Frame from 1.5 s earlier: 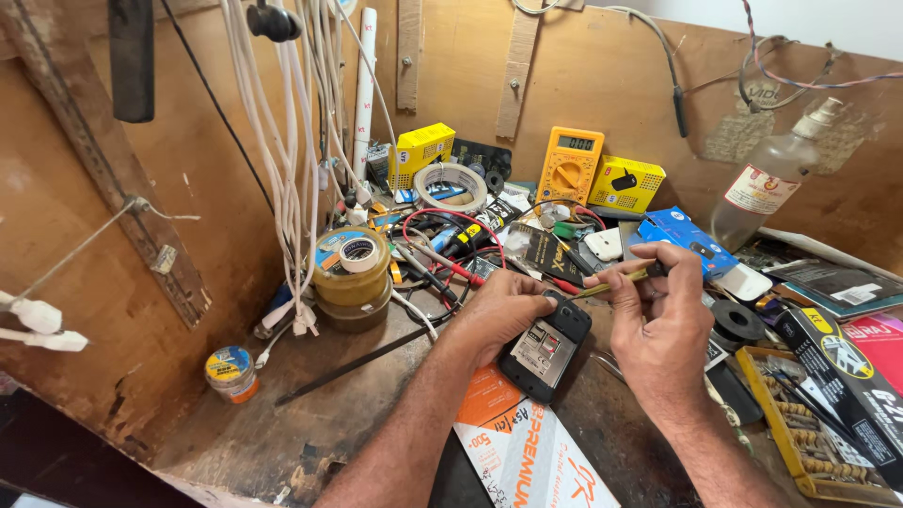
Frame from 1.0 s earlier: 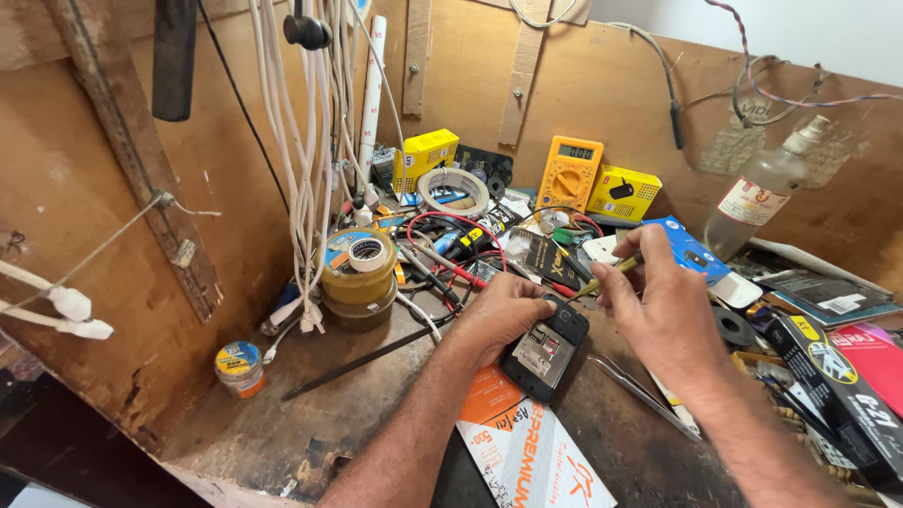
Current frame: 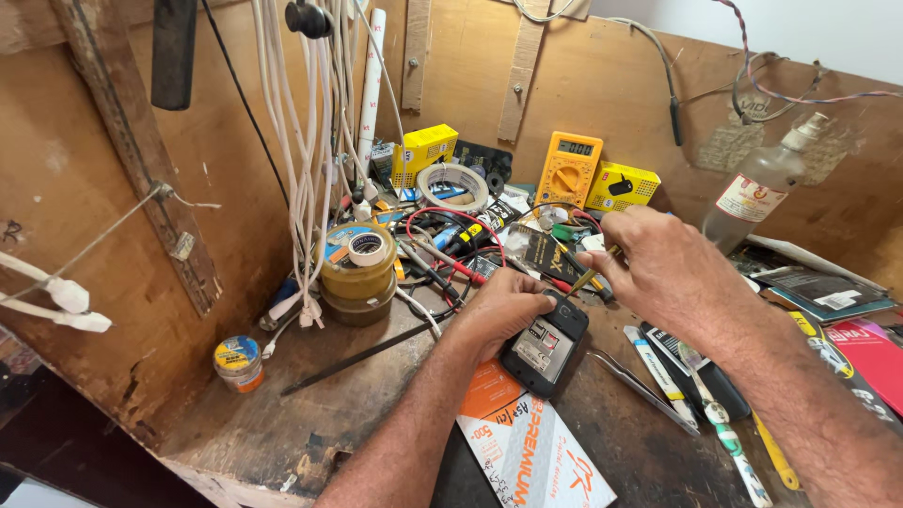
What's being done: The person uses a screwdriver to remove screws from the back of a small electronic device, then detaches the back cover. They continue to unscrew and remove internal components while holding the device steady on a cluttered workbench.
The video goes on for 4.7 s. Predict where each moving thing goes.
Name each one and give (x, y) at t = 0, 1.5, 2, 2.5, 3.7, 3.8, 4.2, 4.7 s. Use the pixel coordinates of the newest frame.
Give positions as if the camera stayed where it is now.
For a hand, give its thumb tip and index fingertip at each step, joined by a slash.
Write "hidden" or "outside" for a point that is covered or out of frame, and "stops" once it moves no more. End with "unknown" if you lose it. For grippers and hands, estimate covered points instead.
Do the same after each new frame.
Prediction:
right hand: (590, 259)/(617, 252) (582, 271)/(611, 269) (583, 280)/(602, 261) (588, 282)/(601, 264) (586, 287)/(603, 268) (582, 287)/(605, 270) (594, 287)/(600, 268) (594, 288)/(602, 270)

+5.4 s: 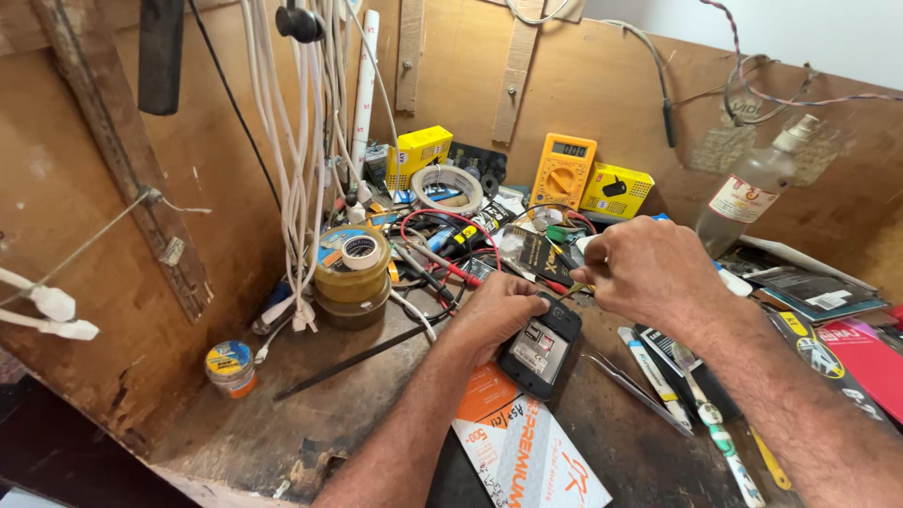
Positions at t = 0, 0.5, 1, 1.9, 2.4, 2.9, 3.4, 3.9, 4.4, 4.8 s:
right hand: (581, 284)/(601, 281) (585, 293)/(584, 278) (598, 289)/(587, 283) (568, 288)/(581, 275) (581, 287)/(578, 278) (573, 281)/(590, 268) (577, 286)/(597, 279) (576, 257)/(586, 248) (585, 269)/(591, 250) (577, 265)/(607, 251)

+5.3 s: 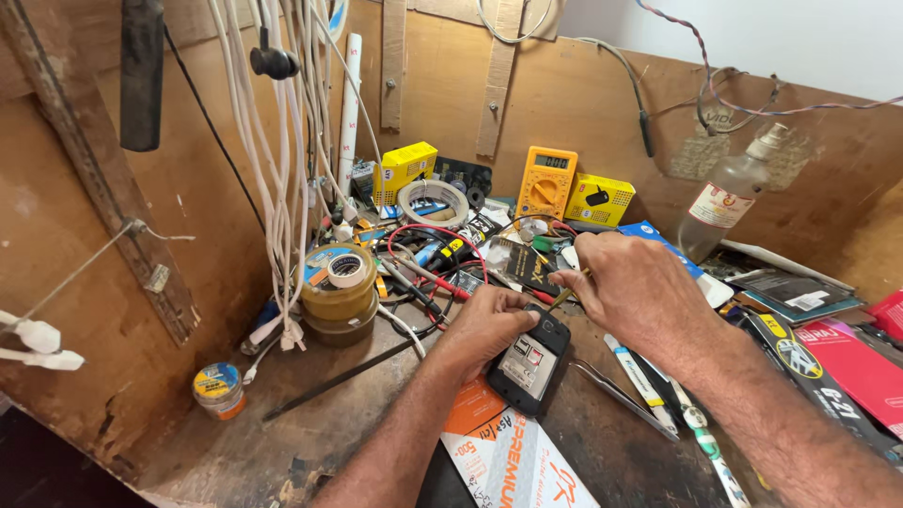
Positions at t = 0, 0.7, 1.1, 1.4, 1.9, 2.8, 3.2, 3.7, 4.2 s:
gold precision screwdriver with black cap: (574, 285) (585, 280) (635, 277) (637, 310) (613, 305) (587, 298) (614, 302) (572, 292) (570, 296)
right hand: (556, 282)/(599, 277) (587, 272)/(589, 223) (628, 282)/(632, 291) (610, 316)/(622, 316) (584, 313)/(605, 312) (561, 307)/(584, 305) (588, 299)/(602, 309) (547, 296)/(547, 302) (546, 303)/(543, 302)

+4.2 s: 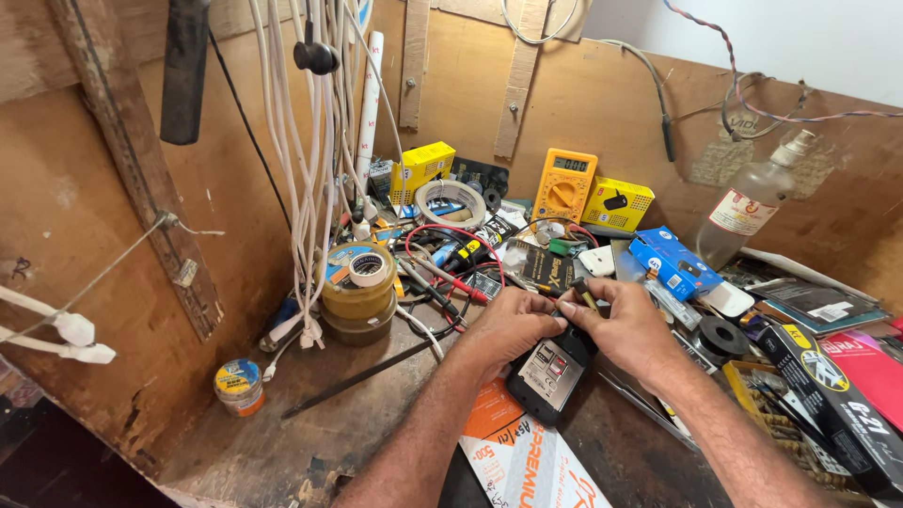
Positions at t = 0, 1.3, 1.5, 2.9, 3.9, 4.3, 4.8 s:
gold precision screwdriver with black cap: (591, 302) (612, 285) (611, 286) (593, 288) stops
right hand: (566, 308)/(562, 307) (601, 295)/(631, 250) (599, 298)/(627, 253) (586, 275)/(624, 277) (581, 283)/(608, 273) stops

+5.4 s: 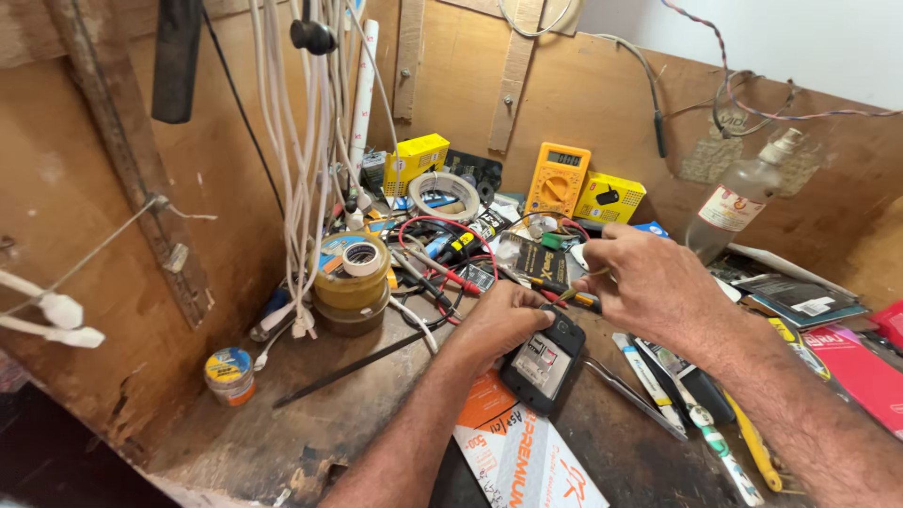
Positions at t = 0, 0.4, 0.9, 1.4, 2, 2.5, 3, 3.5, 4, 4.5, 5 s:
gold precision screwdriver with black cap: (587, 278) (587, 283) (583, 282) (572, 287) (564, 289) (563, 290) (571, 286) (563, 290) (568, 290) (567, 288) (558, 298)
right hand: (580, 290)/(603, 277) (580, 299)/(584, 283) (571, 297)/(590, 284) (564, 294)/(595, 288) (558, 292)/(587, 286) (571, 301)/(568, 287) (576, 300)/(569, 284) (561, 292)/(581, 285) (568, 305)/(574, 288) (562, 302)/(575, 281) (557, 287)/(588, 273)

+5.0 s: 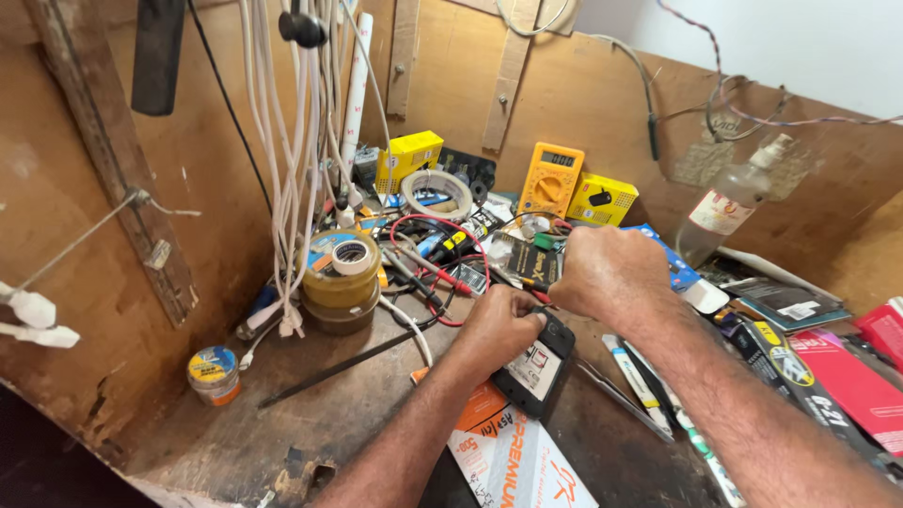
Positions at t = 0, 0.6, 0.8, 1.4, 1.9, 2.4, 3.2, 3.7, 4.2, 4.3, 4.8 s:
black smartphone with open back: (533, 365) (535, 362) (533, 360) (537, 364) (538, 361) (555, 349) (568, 362) (567, 372) stops
gold precision screwdriver with black cap: (553, 298) (609, 320) (616, 323) (606, 334) (687, 329) (691, 324) (640, 322) (618, 317) (615, 309) (606, 312) (593, 310)
left hand: (543, 320)/(546, 321) (542, 319)/(543, 315) (545, 319)/(557, 305) (566, 314)/(563, 328) (556, 333)/(555, 298) (557, 306)/(548, 293) (554, 320)/(562, 308) (555, 333)/(575, 312) stops
right hand: (553, 287)/(584, 273) (619, 326)/(618, 330) (625, 333)/(620, 329) (605, 336)/(610, 334) (668, 329)/(670, 321) (701, 303)/(692, 312) (612, 334)/(620, 327) (599, 332)/(609, 323) (595, 314)/(604, 316) (588, 315)/(596, 315) (576, 313)/(586, 309)

